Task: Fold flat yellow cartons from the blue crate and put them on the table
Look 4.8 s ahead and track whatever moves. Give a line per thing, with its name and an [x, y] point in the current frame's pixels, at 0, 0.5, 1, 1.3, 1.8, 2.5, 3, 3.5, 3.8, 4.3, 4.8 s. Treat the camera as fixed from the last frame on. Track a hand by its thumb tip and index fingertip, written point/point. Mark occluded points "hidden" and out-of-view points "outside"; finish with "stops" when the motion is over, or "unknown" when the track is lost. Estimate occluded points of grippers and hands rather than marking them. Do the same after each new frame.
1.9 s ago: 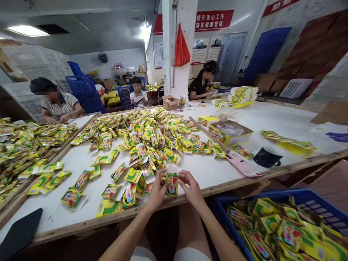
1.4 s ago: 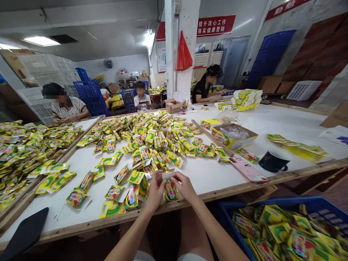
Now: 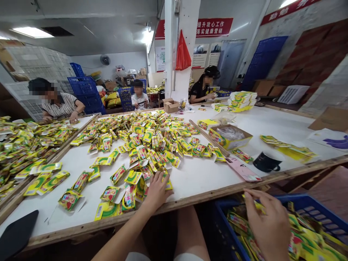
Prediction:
small yellow-green carton: [167, 183] [163, 182] [172, 186] [169, 189] [169, 192] [168, 190] hidden hidden hidden hidden hidden
small yellow-green carton: hidden hidden hidden hidden hidden hidden [150, 167] [170, 186] [171, 190] stops
left hand: [170, 190]/[170, 177] [165, 194]/[167, 192] [171, 185]/[166, 177] [166, 184]/[167, 180] [166, 182]/[167, 180] [164, 187]/[167, 183] [149, 173]/[156, 170] [165, 179]/[162, 175] [168, 185]/[168, 179] [168, 185]/[169, 180] [166, 180]/[167, 179]
right hand: [241, 194]/[239, 191] [175, 184]/[174, 182] [177, 183]/[179, 176] [173, 180]/[171, 180] [171, 180]/[168, 181] [171, 183]/[169, 183] [223, 199]/[219, 196] [174, 186]/[177, 177] [176, 183]/[173, 183] [173, 183]/[170, 182] [172, 178]/[171, 180]

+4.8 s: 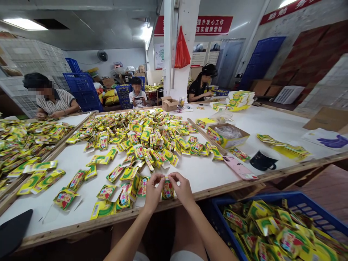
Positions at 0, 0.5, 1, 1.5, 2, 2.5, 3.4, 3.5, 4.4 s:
small yellow-green carton: [167, 188] [214, 190] hidden hidden hidden hidden hidden hidden hidden
small yellow-green carton: hidden hidden [143, 187] [149, 183] [161, 190] [163, 189] [163, 189] [170, 188] hidden
small yellow-green carton: hidden hidden hidden hidden [143, 181] [143, 181] [143, 181] [143, 181] [164, 190]
left hand: [164, 178]/[165, 177] [147, 189]/[158, 181] [138, 195]/[146, 195] [150, 176]/[151, 178] [158, 184]/[158, 177] [161, 183]/[162, 180] [159, 184]/[162, 180] [152, 187]/[160, 178] [162, 185]/[161, 182]
right hand: [170, 176]/[169, 178] [218, 186]/[216, 183] [206, 198]/[203, 194] [169, 197]/[168, 189] [166, 183]/[165, 177] [165, 180]/[162, 180] [165, 181]/[163, 181] [177, 180]/[174, 180] [168, 183]/[166, 177]

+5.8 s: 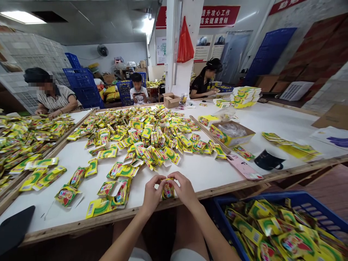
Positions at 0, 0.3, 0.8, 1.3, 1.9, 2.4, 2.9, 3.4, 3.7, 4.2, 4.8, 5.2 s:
small yellow-green carton: [127, 171] [127, 171] [127, 171] [128, 171] [165, 190] [166, 188] [167, 189] [234, 194] hidden hidden hidden hidden
small yellow-green carton: hidden hidden hidden hidden hidden hidden hidden [150, 166] [160, 173] [163, 188] stops
left hand: [166, 180]/[167, 178] [166, 176]/[168, 179] [164, 184]/[167, 181] [132, 174]/[133, 171] [160, 183]/[159, 177] [163, 182]/[165, 179] [164, 179]/[165, 178] [150, 171]/[157, 169] [157, 168]/[159, 166] [160, 184]/[157, 178] [160, 184]/[162, 181] [160, 179]/[161, 180]
right hand: [170, 179]/[168, 179] [170, 176]/[169, 179] [169, 180]/[166, 180] [247, 192]/[247, 192] [168, 182]/[166, 177] [169, 179]/[166, 179] [170, 177]/[167, 178] [235, 186]/[232, 182] [202, 190]/[199, 184] [167, 181]/[165, 177] [165, 182]/[162, 181] [164, 177]/[163, 178]

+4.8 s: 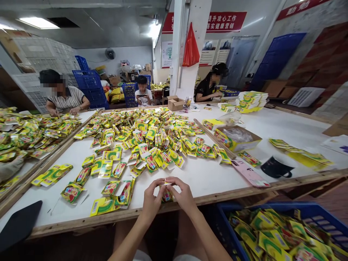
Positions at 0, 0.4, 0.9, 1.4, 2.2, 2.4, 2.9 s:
small yellow-green carton: [167, 192] [166, 192] [167, 193] [197, 193] hidden hidden hidden
small yellow-green carton: hidden hidden hidden hidden [162, 184] [162, 187] [161, 192]
left hand: [164, 186]/[166, 183] [164, 181]/[164, 182] [166, 189]/[166, 184] [162, 182]/[162, 173] [166, 183]/[166, 184] [161, 182]/[157, 174] [160, 184]/[161, 181]
right hand: [169, 184]/[165, 183] [168, 179]/[166, 180] [170, 185]/[167, 185] [206, 192]/[202, 186] [163, 187]/[160, 180] [163, 188]/[162, 184] [165, 182]/[163, 183]

